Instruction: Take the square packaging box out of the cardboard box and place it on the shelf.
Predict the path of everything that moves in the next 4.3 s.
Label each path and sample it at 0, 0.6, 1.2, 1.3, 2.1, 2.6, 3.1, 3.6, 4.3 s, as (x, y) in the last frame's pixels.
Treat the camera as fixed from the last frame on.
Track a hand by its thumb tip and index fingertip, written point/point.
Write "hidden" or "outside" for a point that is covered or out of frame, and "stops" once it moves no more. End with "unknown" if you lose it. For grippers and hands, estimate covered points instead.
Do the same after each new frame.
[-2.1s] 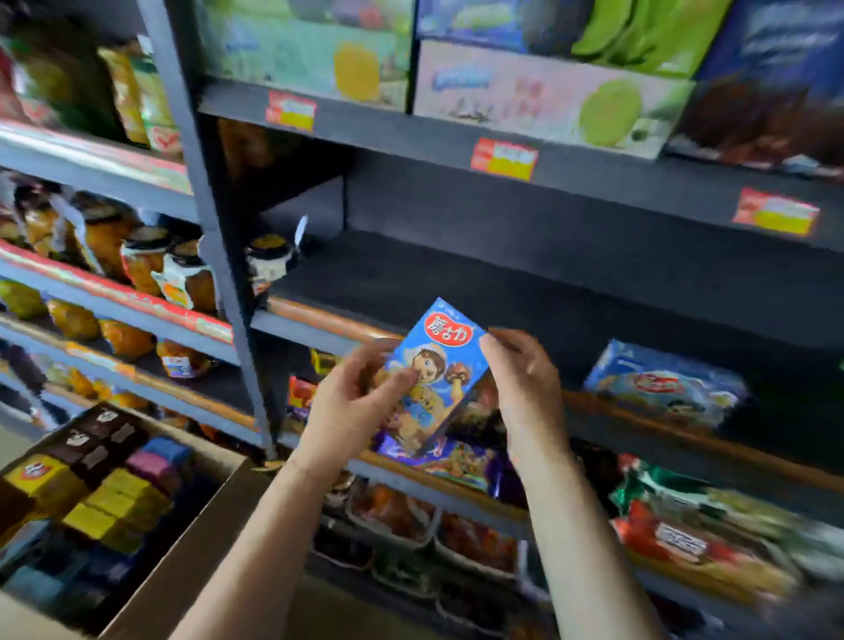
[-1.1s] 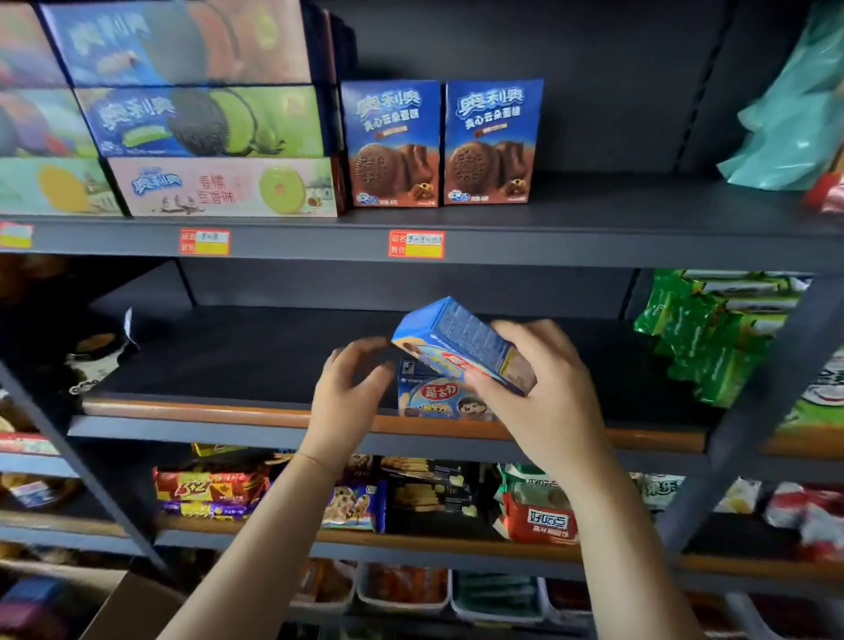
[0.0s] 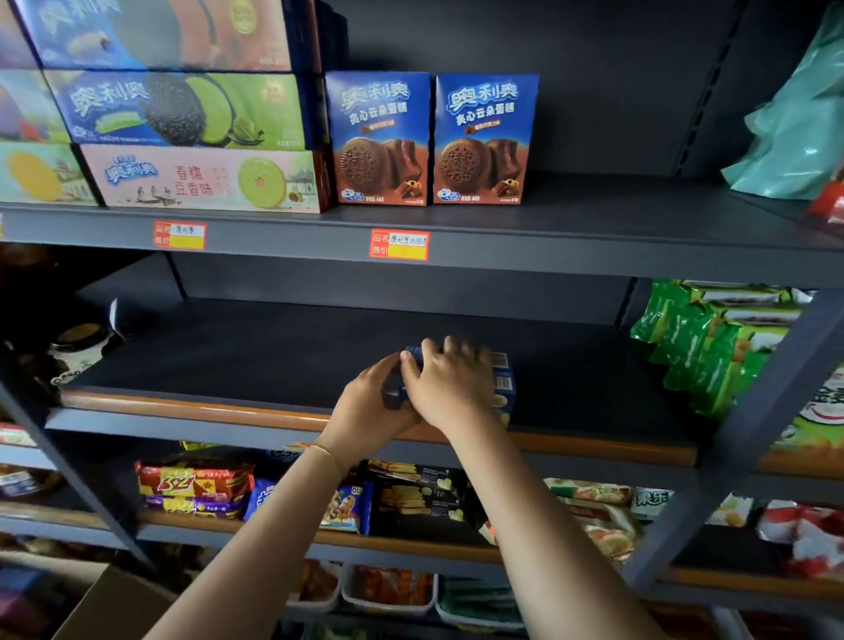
blue mushroom biscuit box: (462, 360) (673, 382) hidden hidden hidden hidden hidden hidden (679, 373)
blue mushroom biscuit box: (475, 396) (654, 410) hidden hidden hidden hidden hidden (654, 402) (654, 402)
yellow mushroom biscuit box: outside outside outside outside outside outside outside (223, 431) (479, 347)
left hand: (420, 408)/(417, 360) (600, 424)/(609, 382) (179, 479)/(200, 474) (93, 540)/(110, 534) outside outside outside (201, 426)/(199, 408) (462, 340)/(448, 342)
right hand: (407, 352)/(431, 350) (603, 366)/(608, 350) (220, 449)/(216, 465) (144, 506)/(138, 526) outside outside outside (222, 421)/(231, 418) (584, 362)/(571, 355)

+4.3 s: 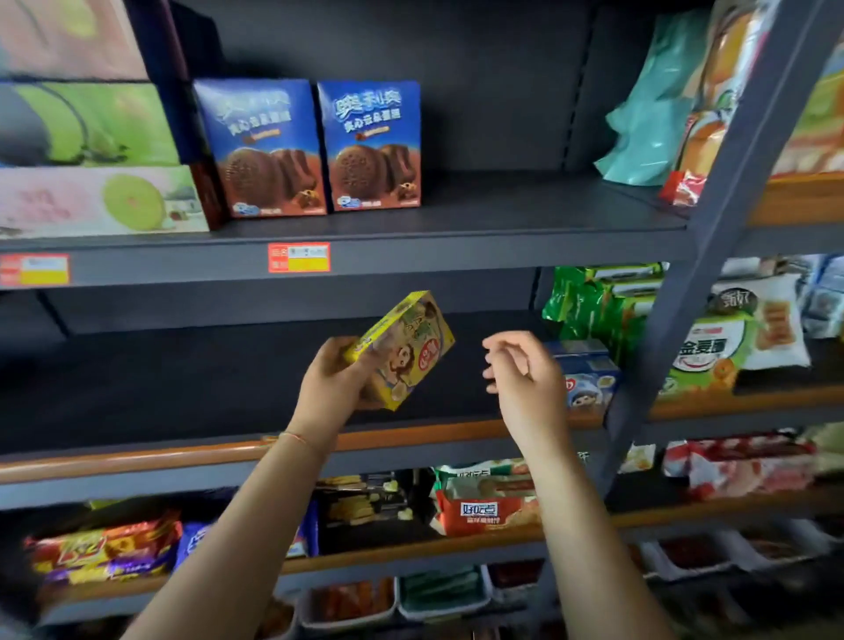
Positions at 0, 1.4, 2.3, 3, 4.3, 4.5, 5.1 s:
blue mushroom biscuit box: (575, 350) (536, 349) (535, 350) hidden hidden hidden hidden
blue mushroom biscuit box: (583, 383) (528, 391) (520, 390) (539, 387) stops
yellow mushroom biscuit box: (401, 350) (463, 338) (521, 339) stops
left hand: (383, 345)/(371, 348) (441, 339)/(429, 319) (483, 342)/(497, 332) (138, 577)/(150, 577) outside outside outside
right hand: (497, 350)/(485, 346) (528, 345)/(539, 336) (521, 357)/(525, 345) (208, 563)/(179, 579) outside outside outside

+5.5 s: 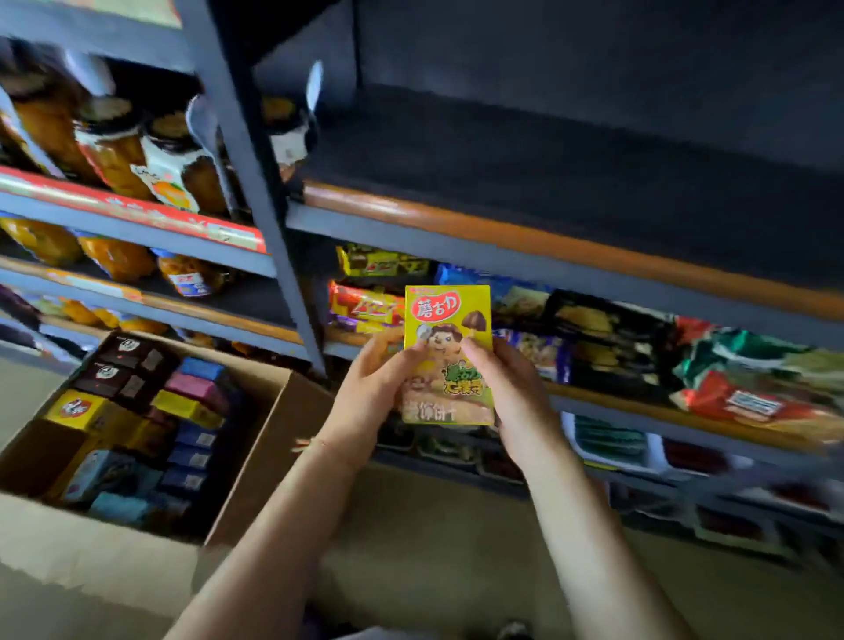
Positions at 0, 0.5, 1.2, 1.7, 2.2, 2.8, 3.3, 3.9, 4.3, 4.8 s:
yellow mushroom biscuit box: (447, 355) outside outside outside outside outside outside hidden hidden hidden
left hand: (427, 348)/(425, 339) outside outside outside outside outside outside (266, 364)/(280, 369) (112, 451)/(124, 448) (113, 456)/(125, 448)
right hand: (458, 341)/(449, 343) outside outside outside outside outside outside (328, 352)/(316, 359) (180, 422)/(181, 412) (171, 415)/(182, 394)

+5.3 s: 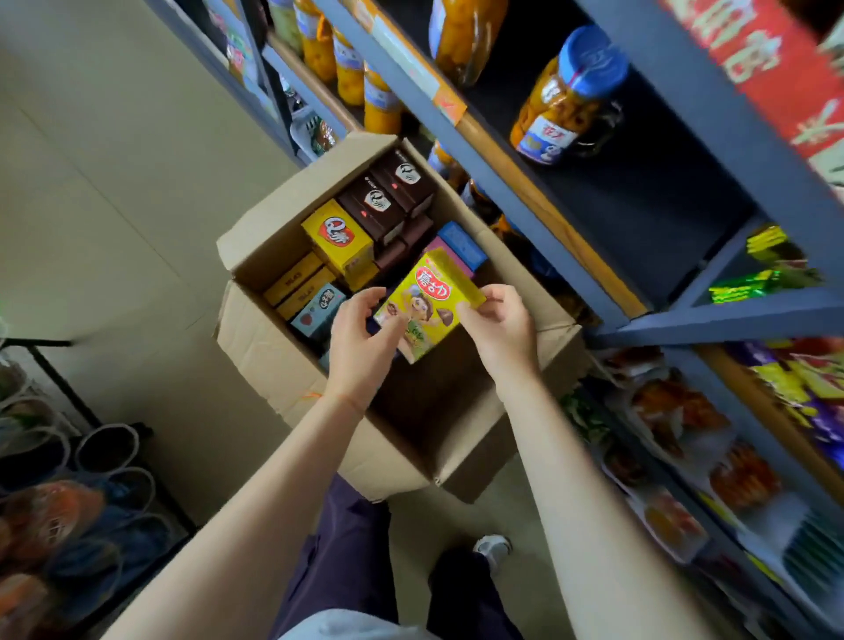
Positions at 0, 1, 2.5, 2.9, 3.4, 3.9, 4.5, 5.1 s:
yellow mushroom biscuit box: (429, 305) outside outside outside outside outside stops

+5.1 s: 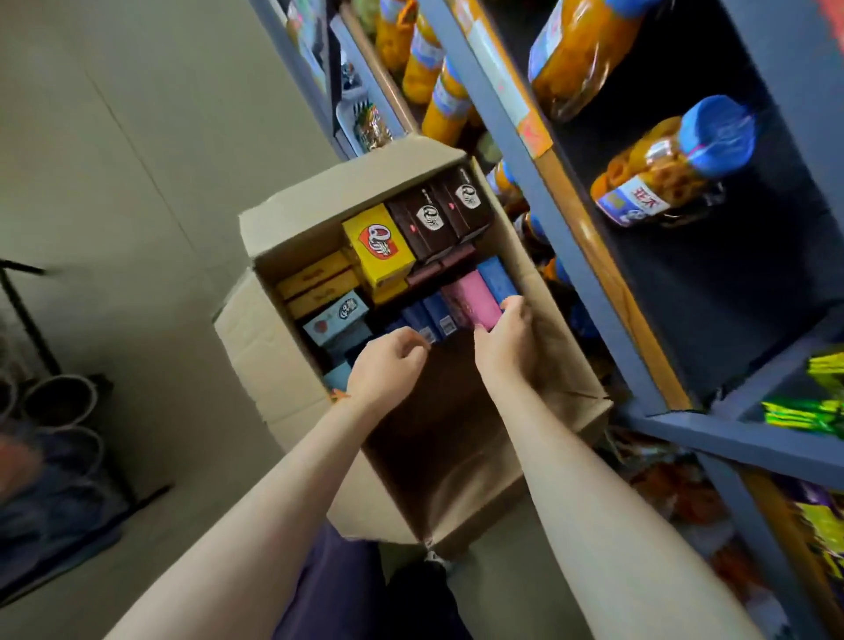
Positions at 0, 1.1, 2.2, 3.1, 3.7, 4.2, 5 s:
pink mushroom biscuit box: (475, 301) outside outside outside stops
blue mushroom biscuit box: (498, 280) (498, 280) (498, 280) (498, 280) (498, 280) (495, 289) outside

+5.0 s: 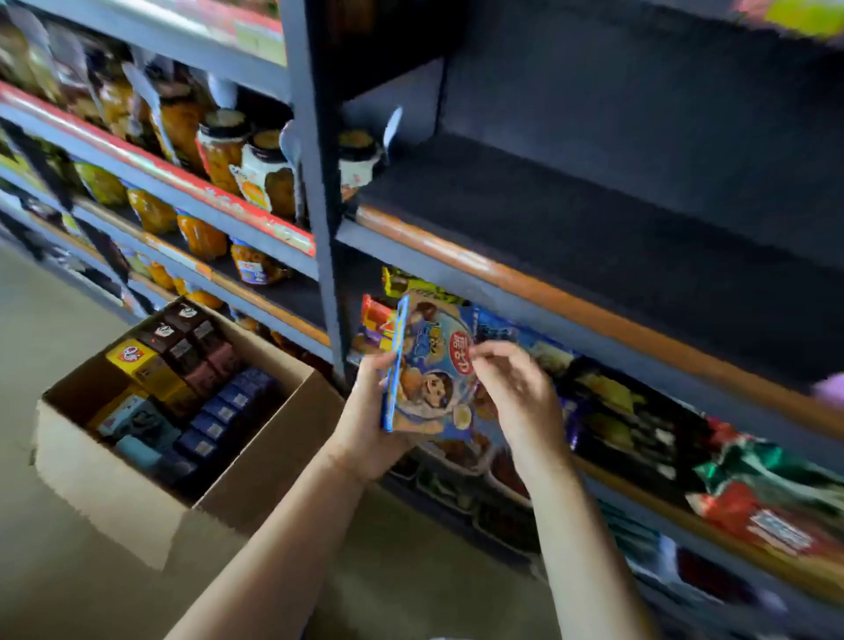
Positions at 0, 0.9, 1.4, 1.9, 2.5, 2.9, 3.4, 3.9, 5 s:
pink mushroom biscuit box: (831, 389) (831, 389) (799, 354) outside outside outside outside outside hidden
blue mushroom biscuit box: (433, 366) outside outside outside outside outside outside outside hidden
light teal snack box: (140, 455) (140, 455) (140, 455) (140, 455) (140, 455) (140, 455) (140, 455) (140, 455) (156, 438)
left hand: (402, 353)/(449, 364) (826, 375)/outside outside outside outside outside outside (438, 311)/(455, 317) (95, 429)/(95, 414)
right hand: (474, 360)/(469, 356) outside outside outside outside outside outside (487, 332)/(478, 338) (157, 418)/(163, 421)

